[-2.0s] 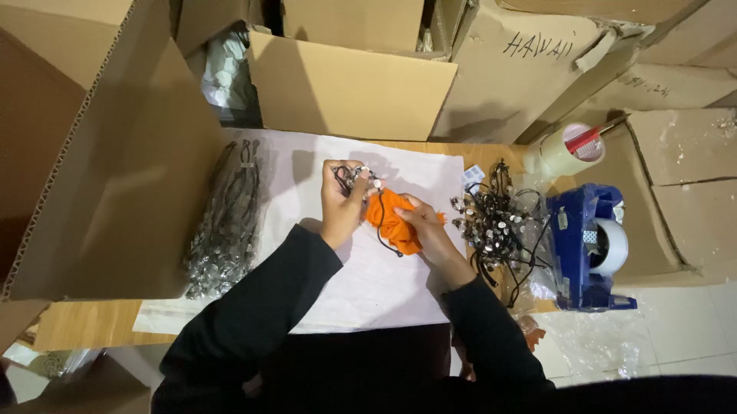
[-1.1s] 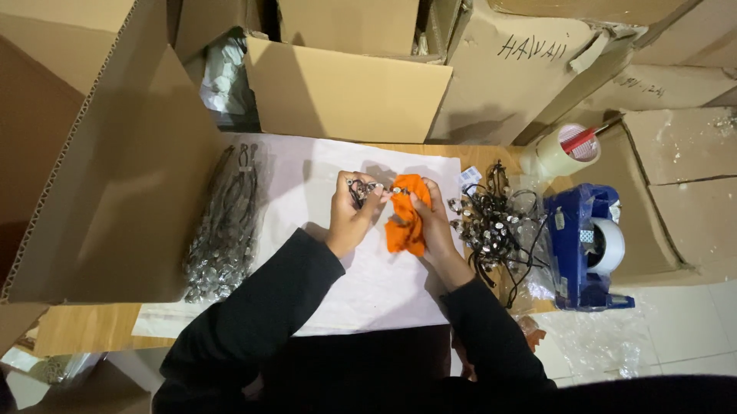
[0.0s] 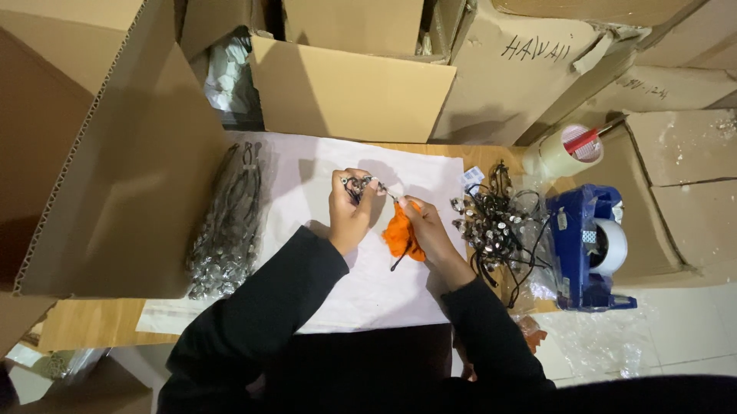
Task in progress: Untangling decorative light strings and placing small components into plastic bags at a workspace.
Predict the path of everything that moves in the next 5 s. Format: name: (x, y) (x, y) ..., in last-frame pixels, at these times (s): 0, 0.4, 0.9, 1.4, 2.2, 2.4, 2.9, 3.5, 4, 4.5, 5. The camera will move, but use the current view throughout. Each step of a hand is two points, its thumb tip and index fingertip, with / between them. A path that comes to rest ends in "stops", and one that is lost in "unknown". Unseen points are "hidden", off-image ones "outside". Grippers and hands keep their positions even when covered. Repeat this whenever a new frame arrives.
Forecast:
orange cloth: (401, 233) (401, 235) (393, 234) (384, 238) (397, 222) (420, 215) (394, 215) (393, 231) (398, 230) (405, 217) (400, 227)
black cord string with silver beads: (362, 187) (336, 171) (319, 164) (310, 162) (308, 162) (329, 169) (351, 184) (378, 191) (384, 192) (386, 198) (382, 200)
left hand: (375, 179)/(361, 184) (343, 163)/(330, 167) (333, 151)/(319, 157) (321, 147)/(304, 152) (307, 149)/(294, 151) (341, 164)/(323, 163) (374, 182)/(348, 175) (389, 196)/(374, 190) (389, 198)/(381, 190) (391, 203)/(391, 185) (389, 204)/(386, 189)
right hand: (400, 199)/(400, 218) (404, 198)/(408, 219) (382, 212)/(386, 223) (382, 226)/(376, 224) (396, 202)/(391, 195) (438, 177)/(438, 177) (402, 204)/(399, 187) (395, 205)/(396, 198) (392, 205)/(399, 198) (406, 201)/(417, 189) (403, 201)/(405, 210)

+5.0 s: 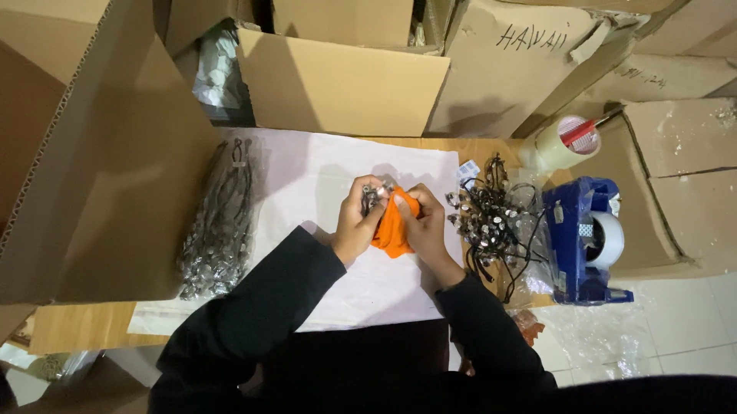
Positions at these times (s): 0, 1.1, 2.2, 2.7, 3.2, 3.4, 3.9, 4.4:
black cord string with silver beads: (375, 197) (377, 203) (381, 208) (383, 207) (390, 202) stops
left hand: (382, 200)/(379, 185) (389, 198)/(394, 191) (401, 215)/(389, 188) (394, 212)/(393, 183) (397, 204)/(394, 192) (396, 205)/(392, 190) (387, 202)/(389, 183) (395, 207)/(391, 185)
right hand: (396, 197)/(399, 206) (403, 197)/(393, 189) (398, 197)/(399, 188) (397, 200)/(393, 190) (434, 186)/(426, 182) (418, 187)/(400, 192) (400, 194)/(395, 187) (402, 197)/(405, 192)

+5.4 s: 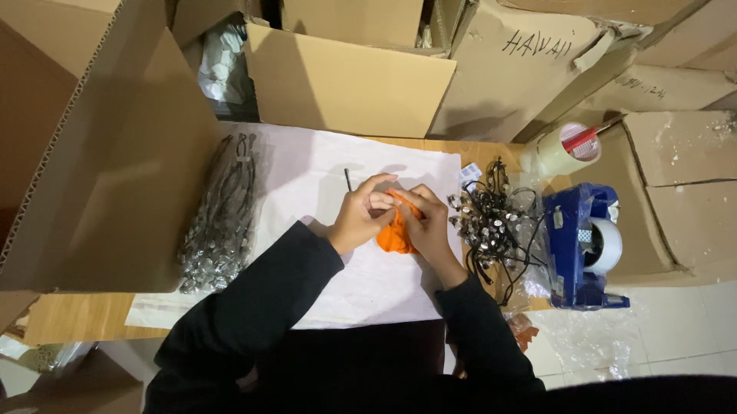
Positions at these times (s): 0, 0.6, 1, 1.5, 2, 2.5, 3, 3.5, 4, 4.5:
black cord string with silver beads: (386, 206) (380, 206) (381, 207) (384, 204) (371, 218) (386, 204) (378, 210) (388, 201) (384, 205) (390, 196)
left hand: (394, 214)/(397, 177) (391, 209)/(386, 162) (390, 213)/(366, 159) (389, 208)/(381, 167) (368, 191)/(377, 159) (392, 201)/(389, 170) (390, 200)/(391, 176) (390, 197)/(398, 188) (392, 192)/(401, 181) (391, 202)/(387, 204)
right hand: (399, 200)/(392, 190) (394, 202)/(383, 186) (393, 204)/(381, 193) (407, 200)/(400, 193) (380, 210)/(373, 200) (415, 191)/(414, 181) (393, 201)/(390, 188) (430, 189)/(429, 187) (406, 195)/(392, 186) (411, 194)/(417, 172)

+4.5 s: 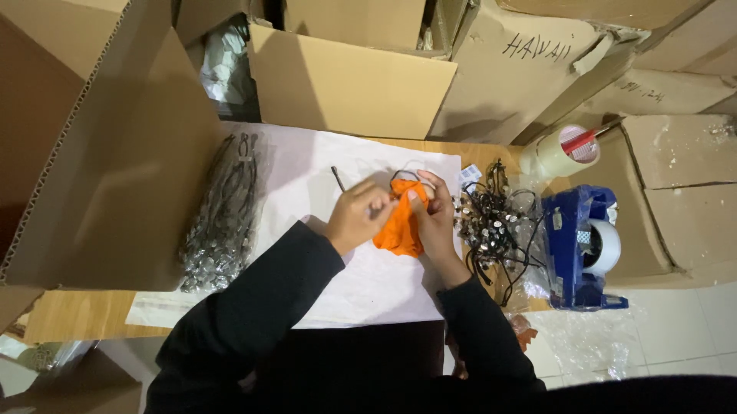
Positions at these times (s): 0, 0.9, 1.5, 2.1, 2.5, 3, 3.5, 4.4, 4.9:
orange cloth: (401, 222) (410, 229) (412, 227) (420, 227) (419, 226) (414, 225) (408, 233) (416, 227) (408, 231)
black cord string with silver beads: (391, 195) (403, 201) (396, 205) (385, 199) (367, 189) (354, 189) (343, 187) (344, 185) (334, 183)
left hand: (392, 202)/(388, 204) (403, 206)/(405, 210) (395, 210)/(396, 210) (385, 197)/(375, 208) (359, 182)/(356, 198) (349, 187)/(346, 199) (333, 177)/(333, 190) (331, 177)/(329, 189) (321, 167)/(331, 180)
right hand: (412, 194)/(418, 173) (435, 189)/(436, 175) (458, 184)/(443, 174) (484, 185)/(472, 185) (491, 185)/(475, 188) (465, 184)/(468, 179) (443, 182)/(438, 175) (456, 184)/(460, 180) (415, 186)/(411, 186)

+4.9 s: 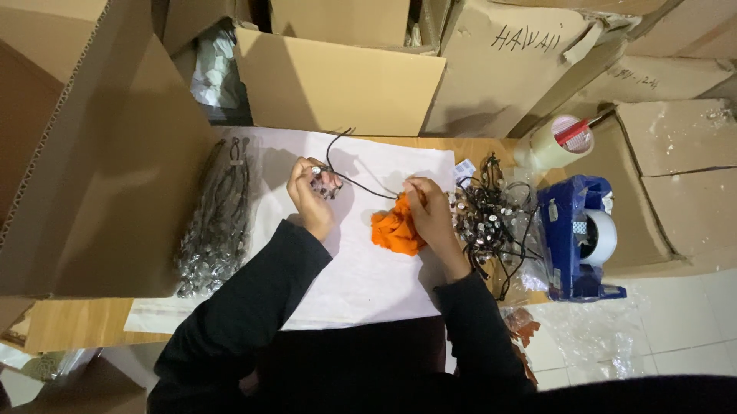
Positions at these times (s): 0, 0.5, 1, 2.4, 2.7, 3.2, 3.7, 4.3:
orange cloth: (397, 228) (395, 228) (391, 231) (399, 212) stops
black cord string with silver beads: (326, 183) (354, 197) (364, 200) (343, 190) (343, 188) (356, 167) (376, 246) (391, 267)
left hand: (312, 168)/(323, 180) (367, 189)/(356, 199) (386, 199)/(388, 193) (325, 160)/(324, 154) (335, 164)/(334, 159) (339, 162)/(340, 158) (372, 251)/(372, 238) (386, 274)/(392, 263)
right hand: (408, 183)/(404, 183) (397, 192)/(396, 189) (398, 194)/(395, 195) (341, 133)/(336, 125) (341, 128)/(336, 126) (410, 138)/(414, 128) (394, 248)/(390, 245) (392, 271)/(394, 256)

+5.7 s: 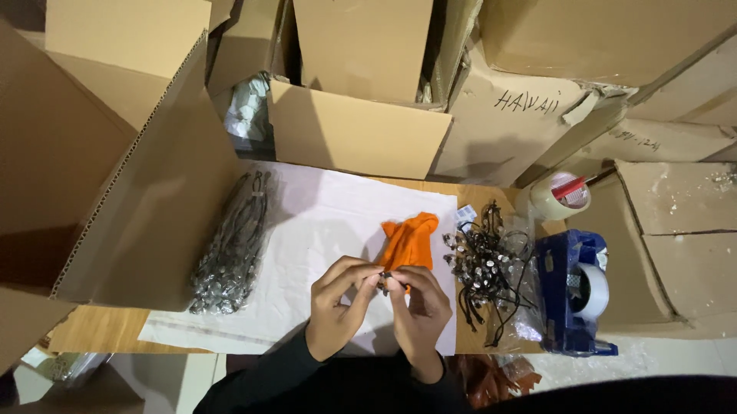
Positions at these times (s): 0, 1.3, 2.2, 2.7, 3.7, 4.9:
black cord string with silver beads: (383, 279) (372, 281) (370, 280) (369, 282) (369, 284) (377, 282)
left hand: (375, 276)/(383, 266) (372, 271)/(376, 272) (373, 276)/(369, 270) (371, 274)/(379, 271) (369, 279)/(367, 264) (371, 280)/(379, 282)
right hand: (391, 280)/(391, 275) (384, 273)/(374, 269) (383, 280)/(376, 267) (387, 277)/(378, 274) (380, 283)/(372, 275) (378, 284)/(379, 283)

